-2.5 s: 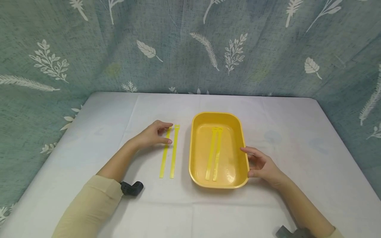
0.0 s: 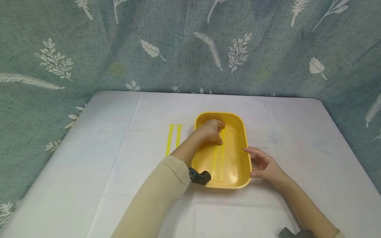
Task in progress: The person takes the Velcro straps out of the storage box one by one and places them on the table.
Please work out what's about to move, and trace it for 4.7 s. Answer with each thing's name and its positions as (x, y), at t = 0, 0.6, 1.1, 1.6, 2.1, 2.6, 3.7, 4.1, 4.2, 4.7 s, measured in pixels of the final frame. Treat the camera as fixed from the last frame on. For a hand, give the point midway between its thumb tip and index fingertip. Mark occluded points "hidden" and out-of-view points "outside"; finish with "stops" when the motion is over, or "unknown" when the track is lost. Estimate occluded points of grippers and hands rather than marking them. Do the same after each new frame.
yellow Velcro strap: (223, 155) (230, 155) (238, 151) (238, 146) (236, 144) (234, 143) (220, 132) (206, 135) (201, 137) (174, 142)
yellow Velcro strap: (215, 155) (223, 157) stops
left hand: (216, 135) (222, 135) (228, 133) (231, 128) (230, 123) (232, 121) (216, 114) (202, 117) (197, 118) (171, 126)

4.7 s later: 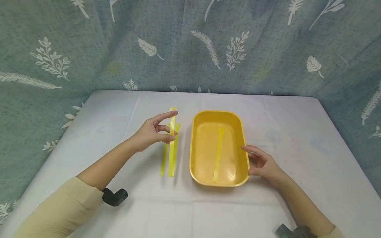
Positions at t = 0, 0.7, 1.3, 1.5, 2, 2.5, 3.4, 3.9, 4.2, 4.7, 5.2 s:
yellow Velcro strap: (172, 141) (158, 149) stops
left hand: (168, 125) (156, 135) (157, 134) (156, 135) (156, 137) (166, 128) (201, 117) (217, 119) (219, 125) (216, 135) (219, 137)

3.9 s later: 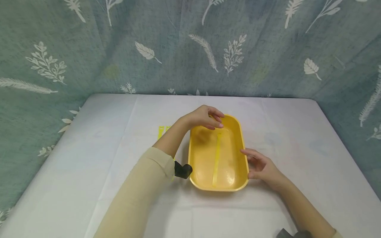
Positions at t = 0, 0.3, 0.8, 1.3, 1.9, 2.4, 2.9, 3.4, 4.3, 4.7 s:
yellow Velcro strap: (217, 159) (217, 159) (217, 158) (221, 159) (222, 156) (218, 155) (225, 147) (227, 140) (218, 130) (208, 124)
left hand: (216, 122) (218, 128) (215, 138) (217, 140) (223, 137) (226, 134) (226, 132) (227, 125) (215, 112) (205, 107)

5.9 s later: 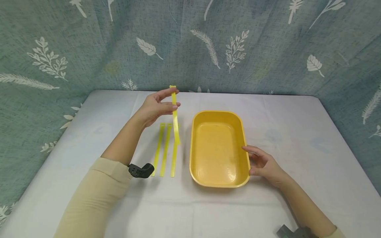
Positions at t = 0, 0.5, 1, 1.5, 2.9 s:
yellow Velcro strap: (175, 115) (156, 120) (145, 134) (147, 146) hidden
left hand: (170, 98) (152, 103) (143, 118) (145, 131) unknown

